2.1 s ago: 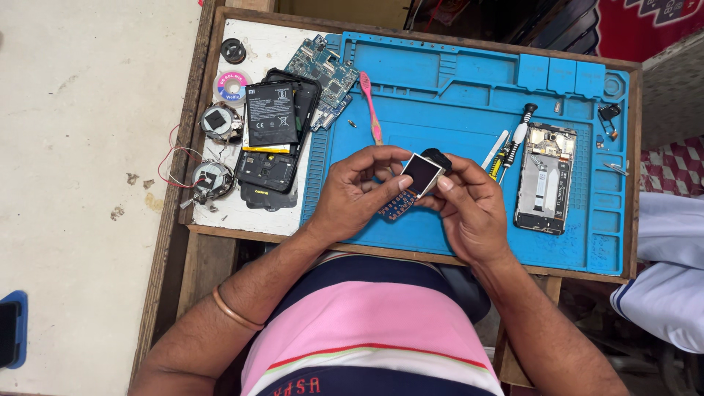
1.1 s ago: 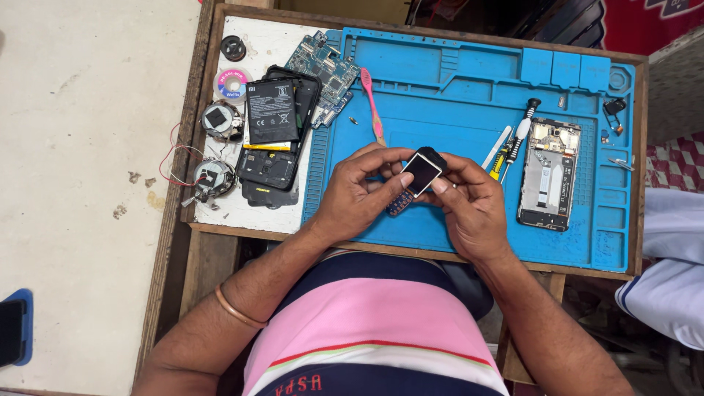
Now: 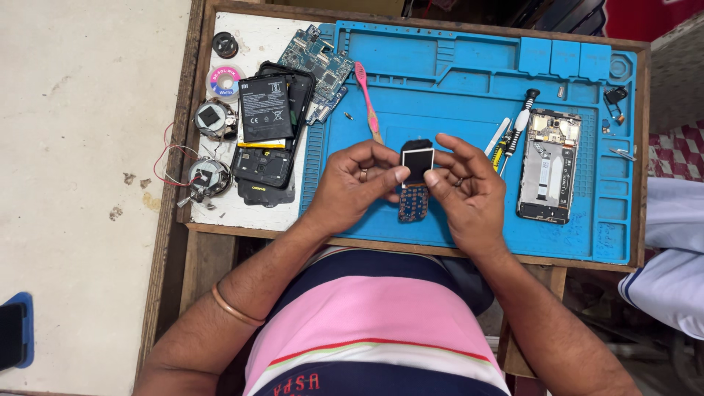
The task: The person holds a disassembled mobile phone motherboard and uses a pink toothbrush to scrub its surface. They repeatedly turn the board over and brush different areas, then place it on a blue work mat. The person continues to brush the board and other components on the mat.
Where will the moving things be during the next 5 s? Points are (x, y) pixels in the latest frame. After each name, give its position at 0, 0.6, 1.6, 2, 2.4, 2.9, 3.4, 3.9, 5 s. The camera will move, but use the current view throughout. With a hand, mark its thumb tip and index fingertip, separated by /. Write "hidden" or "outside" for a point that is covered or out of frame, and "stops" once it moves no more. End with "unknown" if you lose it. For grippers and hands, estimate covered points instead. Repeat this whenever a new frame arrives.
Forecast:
keypad phone motherboard with screen: (415, 181) (411, 183) (410, 183) (411, 185) (411, 191) (414, 198) (418, 191) (409, 189) (400, 172)
left hand: (402, 174)/(403, 165) (390, 161)/(397, 158) (402, 181)/(403, 164) (402, 181)/(405, 158) (403, 182)/(407, 167) (408, 185)/(411, 162) (409, 183)/(409, 182) (402, 176)/(407, 165) (394, 168)/(404, 163)
right hand: (430, 177)/(439, 140) (414, 192)/(430, 141) (433, 177)/(433, 154) (429, 183)/(433, 159) (429, 184)/(434, 165) (435, 174)/(434, 163) (441, 170)/(440, 158) (440, 179)/(435, 160) (442, 175)/(455, 144)

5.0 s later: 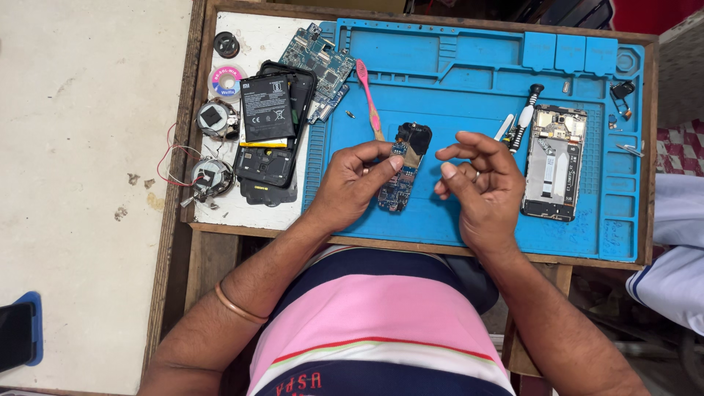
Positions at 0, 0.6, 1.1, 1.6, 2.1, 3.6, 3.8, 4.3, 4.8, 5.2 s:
keypad phone motherboard with screen: (404, 167) (407, 179) (407, 182) (406, 185) (406, 189) (420, 183) (417, 178) (420, 178) (417, 183) (413, 189)
left hand: (397, 163)/(408, 158) (402, 173)/(411, 171) (404, 175)/(410, 176) (403, 177)/(408, 180) (406, 182)/(410, 185) (421, 206)/(428, 164) (427, 203)/(430, 157) (413, 182)/(422, 159) (410, 183)/(415, 151) (411, 181)/(412, 170)
right hand: (446, 170)/(459, 139) (433, 176)/(444, 142) (431, 175)/(442, 144) (441, 171)/(444, 147) (439, 171)/(438, 153) (450, 168)/(457, 157) (450, 170)/(451, 152) (440, 176)/(440, 148) (436, 179)/(435, 150) (439, 177)/(433, 155)

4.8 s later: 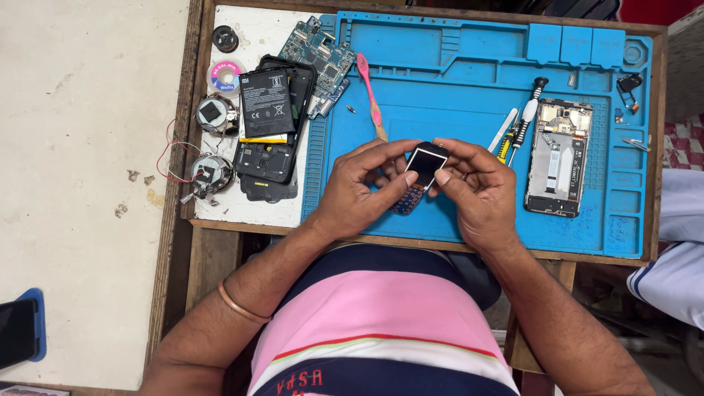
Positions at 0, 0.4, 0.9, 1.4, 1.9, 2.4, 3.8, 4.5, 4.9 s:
left hand: (412, 179)/(418, 145) (413, 177)/(414, 165) (408, 171)/(409, 163) (406, 170)/(410, 158) (406, 177)/(408, 156) (408, 175)/(410, 164) (413, 177)/(414, 135) (415, 180)/(420, 139) (413, 174)/(419, 141)
right hand: (439, 174)/(438, 145) (442, 172)/(435, 149) (432, 174)/(430, 145) (431, 173)/(431, 144) (426, 180)/(433, 146) (429, 177)/(434, 147) (420, 195)/(438, 138) (429, 184)/(441, 141) (431, 181)/(439, 140)

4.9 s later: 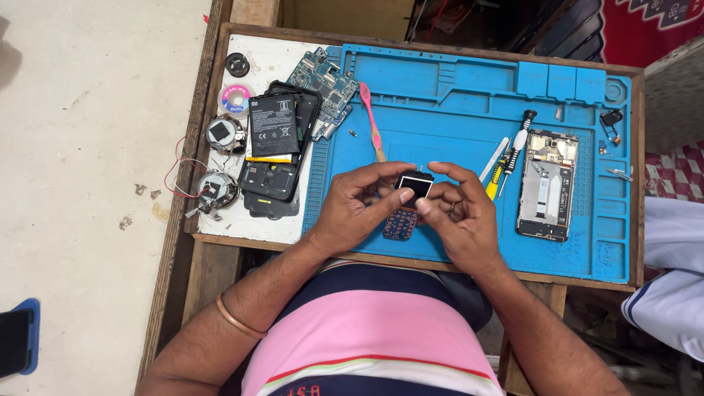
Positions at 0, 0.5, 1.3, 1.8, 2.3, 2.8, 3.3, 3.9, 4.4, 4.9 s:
keypad phone motherboard with screen: (408, 205) (410, 206) (409, 209) (409, 210) (397, 197) (394, 194) (394, 193) (395, 193) (392, 194) (398, 201)
left hand: (407, 197)/(413, 168) (407, 199)/(413, 174) (405, 199)/(410, 182) (405, 199)/(411, 184) (390, 176)/(393, 170) (385, 168)/(387, 163) (384, 167)/(390, 161) (385, 167)/(389, 159) (387, 169)/(390, 162) (395, 179)/(397, 170)
right hand: (424, 204)/(431, 168) (428, 201)/(428, 175) (428, 199)/(430, 176) (431, 199)/(432, 179) (426, 200)/(427, 167) (410, 218)/(421, 170) (410, 217)/(420, 170) (409, 219)/(412, 174) (411, 217)/(413, 176) (417, 204)/(415, 195)

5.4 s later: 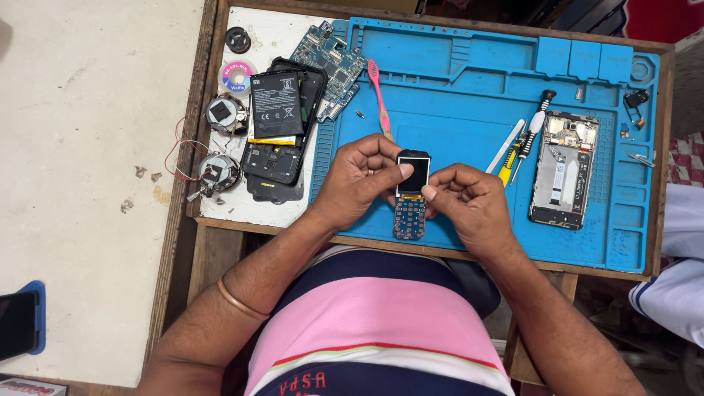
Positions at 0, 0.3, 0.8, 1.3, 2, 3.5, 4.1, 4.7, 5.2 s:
keypad phone motherboard with screen: (411, 194) (433, 192) (449, 202) (425, 193) (426, 180) (427, 187) (427, 186) (424, 184) (423, 180)
left hand: (406, 168)/(404, 164) (399, 162)/(417, 162) (400, 173)/(427, 175) (409, 176)/(418, 170) (407, 172)/(416, 155) (421, 178)/(428, 162) (419, 176)/(426, 170) (418, 171)/(423, 173) (416, 167)/(423, 167)
right hand: (427, 191)/(427, 188) (448, 182)/(443, 180) (462, 188)/(446, 186) (444, 188)/(442, 184) (441, 183)/(445, 167) (446, 173)/(444, 148) (446, 170)/(444, 146) (444, 169)/(440, 145) (440, 172)/(431, 160)

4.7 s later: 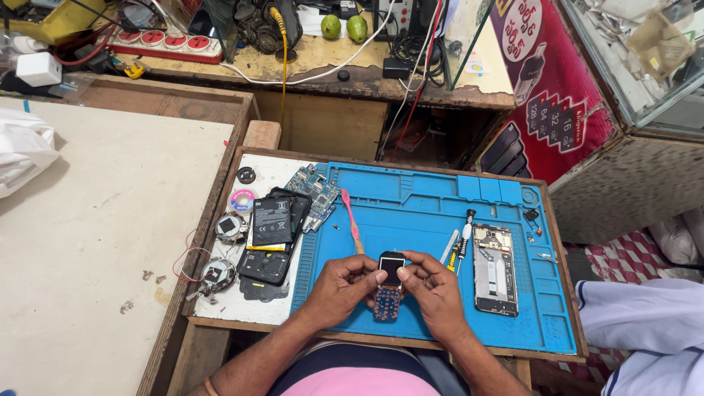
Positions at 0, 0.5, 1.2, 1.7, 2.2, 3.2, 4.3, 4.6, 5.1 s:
right hand: (402, 273)/(398, 256) (400, 276)/(393, 268) (397, 278)/(392, 270) (398, 279)/(393, 269) (398, 279)/(393, 272) (405, 276)/(402, 260) stops

